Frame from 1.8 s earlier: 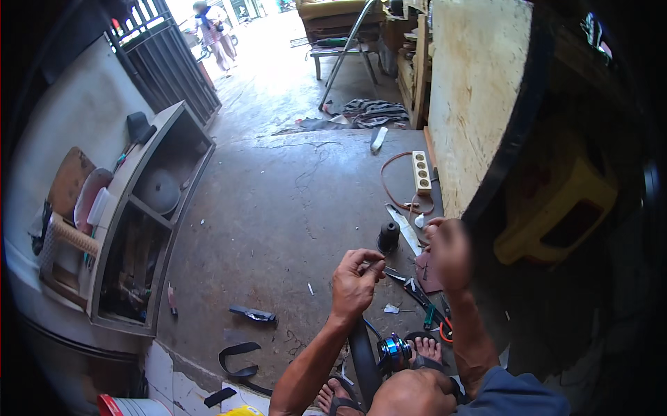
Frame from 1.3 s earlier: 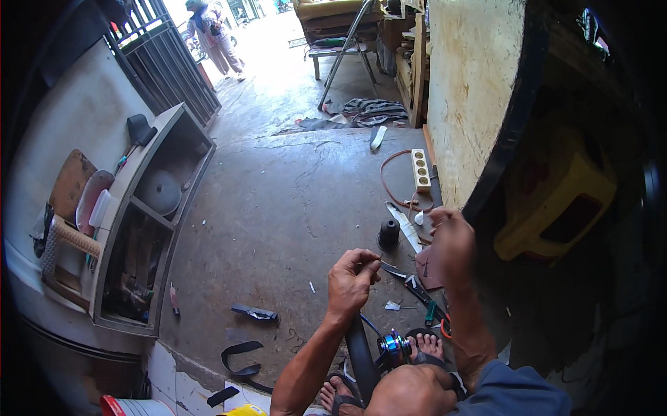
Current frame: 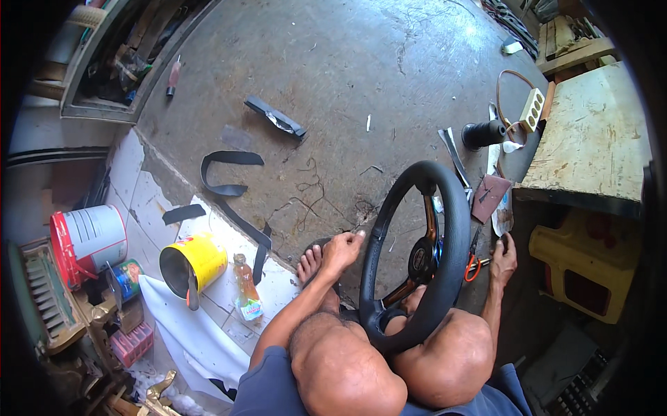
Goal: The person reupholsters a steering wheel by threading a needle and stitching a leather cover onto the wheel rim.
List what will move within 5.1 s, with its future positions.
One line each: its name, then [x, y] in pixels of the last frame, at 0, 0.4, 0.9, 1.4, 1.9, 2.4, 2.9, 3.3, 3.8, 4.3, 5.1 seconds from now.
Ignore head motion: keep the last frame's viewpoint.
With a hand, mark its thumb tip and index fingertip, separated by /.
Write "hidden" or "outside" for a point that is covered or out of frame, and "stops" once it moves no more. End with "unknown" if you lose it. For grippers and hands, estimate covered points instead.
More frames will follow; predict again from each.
black thread: [312, 187] hidden hidden hidden hidden hidden hidden hidden hidden hidden [319, 145]
left hand: [359, 233]/[352, 243] [344, 191]/[347, 193] [171, 122]/[178, 120] [335, 202]/[344, 199] [388, 286]/[396, 283] [337, 200]/[335, 195] [333, 193]/[331, 193] [333, 180]/[327, 180] [325, 121]/[320, 125] [267, 164]/[265, 163] [325, 157]/[319, 155]
right hand: [499, 240]/[504, 230] [482, 231]/[483, 222] [475, 227]/[476, 218] [423, 223]/[417, 219] [378, 246]/[374, 251] [388, 227]/[384, 228] [442, 215]/[443, 208] [479, 202]/[475, 196] [418, 164]/[412, 147] [400, 166]/[397, 151] [396, 156]/[394, 143]

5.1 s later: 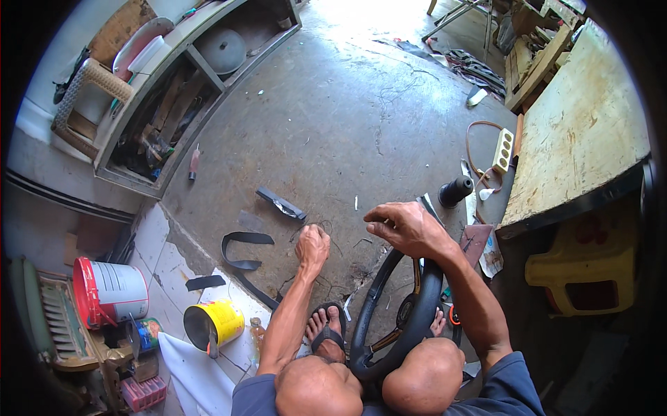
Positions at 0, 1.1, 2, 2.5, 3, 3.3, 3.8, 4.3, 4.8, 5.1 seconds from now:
black thread: [321, 226] [345, 217] [357, 199] [356, 212] [333, 189] [336, 174] [332, 162] [338, 181] [343, 202] [344, 214]
left hand: [327, 235]/[322, 234] [337, 211]/[339, 209] [314, 207]/[315, 206] [344, 192]/[341, 185] [309, 182]/[307, 174] [312, 189]/[310, 183] [308, 215]/[309, 195] [329, 201]/[320, 192] [342, 205]/[339, 203] [341, 206]/[338, 199]
right hand: [371, 228]/[370, 218] [364, 219]/[356, 199] [367, 213]/[363, 207] [366, 218]/[363, 210] [355, 209]/[353, 191] [362, 197]/[359, 189] [362, 197]/[358, 189] [358, 203]/[356, 195] [348, 212]/[347, 191] [352, 206]/[352, 196]

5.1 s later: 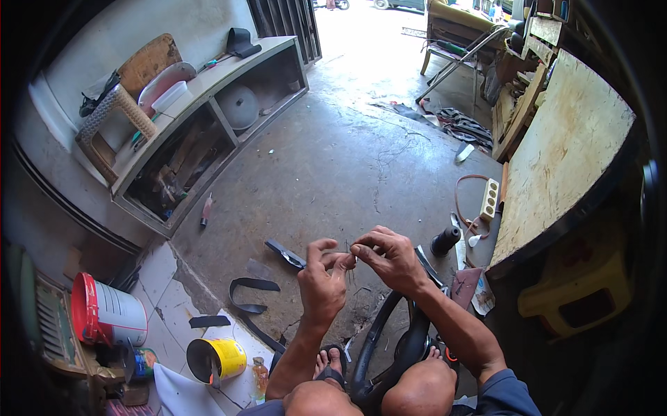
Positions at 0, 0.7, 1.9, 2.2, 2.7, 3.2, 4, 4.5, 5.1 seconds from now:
black thread: [349, 258] [324, 232] [343, 287] [374, 331] [355, 255] [358, 254] stops
left hand: [346, 252]/[344, 246] [259, 243]/[261, 242] [309, 254]/[319, 254] [327, 277]/[345, 284] [343, 262]/[357, 267] [349, 260]/[361, 265] stops
right hand: [356, 251]/[356, 244] [391, 225]/[382, 232] [359, 282]/[356, 277] [407, 415]/[408, 412] [364, 256]/[363, 248] [367, 254]/[366, 249] [368, 255]/[369, 251] unknown

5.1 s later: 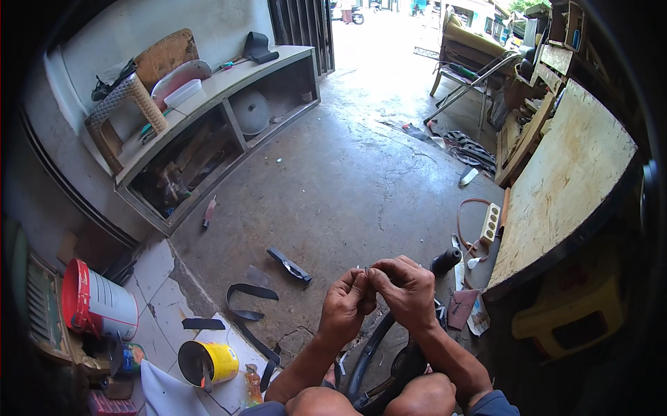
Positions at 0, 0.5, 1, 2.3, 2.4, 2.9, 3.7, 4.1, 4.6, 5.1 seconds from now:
orange-handled scissors: hidden hidden hidden hidden hidden [490, 342] [453, 357] [453, 334] [457, 346] [465, 374]
black thread: [369, 270] [368, 273] [370, 273] [372, 274] [368, 276] [375, 268] [430, 282] [447, 289] [449, 302] [450, 314]
left hand: [360, 275]/[369, 279] [362, 274]/[369, 282] [362, 273]/[370, 282] [366, 277]/[374, 283] [363, 277]/[371, 285] [380, 283]/[383, 282] [429, 280]/[424, 278] [444, 284]/[439, 282] [442, 293]/[438, 292] [445, 311]/[440, 310]

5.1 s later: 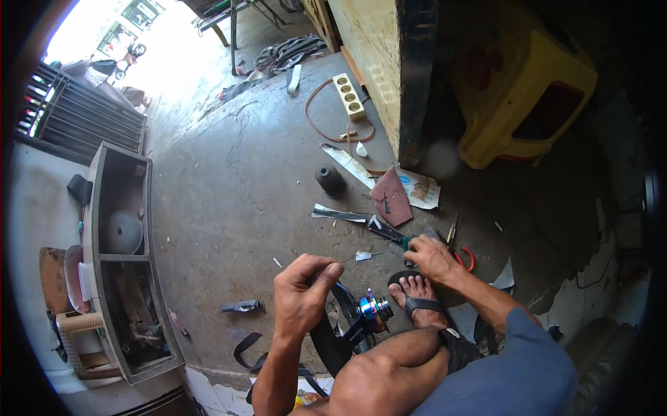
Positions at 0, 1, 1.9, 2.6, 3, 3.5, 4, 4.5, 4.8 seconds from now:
green lighter: [406, 245] [353, 255] [405, 232] stops
sewing needle: hidden hidden hidden [329, 246] [325, 246] [316, 248] [309, 245] [306, 245] [303, 245]
black thread: [348, 261] [342, 258] [345, 253] [334, 247] [327, 246] [314, 243] [314, 239] [306, 242] [304, 243]
left hand: [336, 267]/[335, 266] [335, 263]/[336, 260] [337, 259]/[336, 256] [325, 252]/[331, 248] [322, 252]/[327, 246] [311, 253]/[299, 233] [307, 249]/[301, 241] [307, 249]/[312, 250] [307, 249]/[311, 252]
right hand: [419, 258]/[413, 253] [343, 261]/[354, 266] [351, 252]/[345, 240] [344, 249]/[333, 234] [336, 242]/[328, 236] [320, 245]/[318, 227] [320, 240]/[320, 231] [311, 238]/[311, 233] [308, 242]/[310, 239]

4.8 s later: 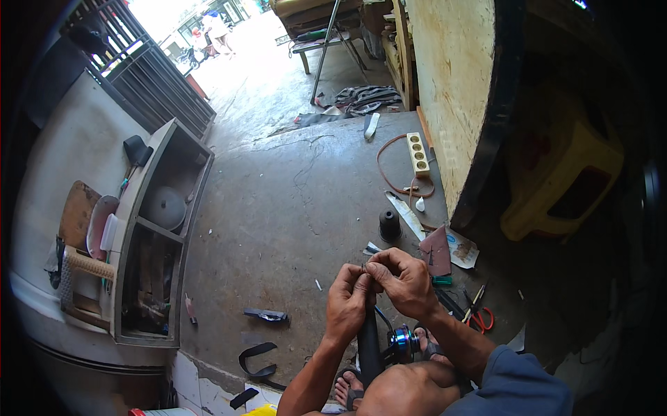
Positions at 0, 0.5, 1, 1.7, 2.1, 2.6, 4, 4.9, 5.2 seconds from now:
sewing needle: [365, 268] [364, 268] [364, 269] [365, 269] [366, 270] [377, 271] [369, 260] [381, 330] [320, 315]
black thread: [367, 266] [366, 266] [366, 266] [367, 267] [368, 267] [377, 265] [372, 258] [444, 272] [371, 279]
left hand: [368, 272]/[370, 276] [369, 272]/[369, 276] [368, 272]/[370, 278] [370, 272]/[371, 278] [372, 273]/[372, 278] [377, 277]/[379, 279] [361, 267]/[357, 240] [379, 338]/[380, 331] [315, 319]/[319, 312]
right hand: [373, 266]/[373, 265] [373, 266]/[371, 265] [372, 266]/[370, 265] [372, 267]/[371, 265] [372, 267]/[372, 265] [381, 255]/[379, 252] [386, 279]/[381, 257] [542, 159]/[532, 154] [456, 183]/[446, 175]

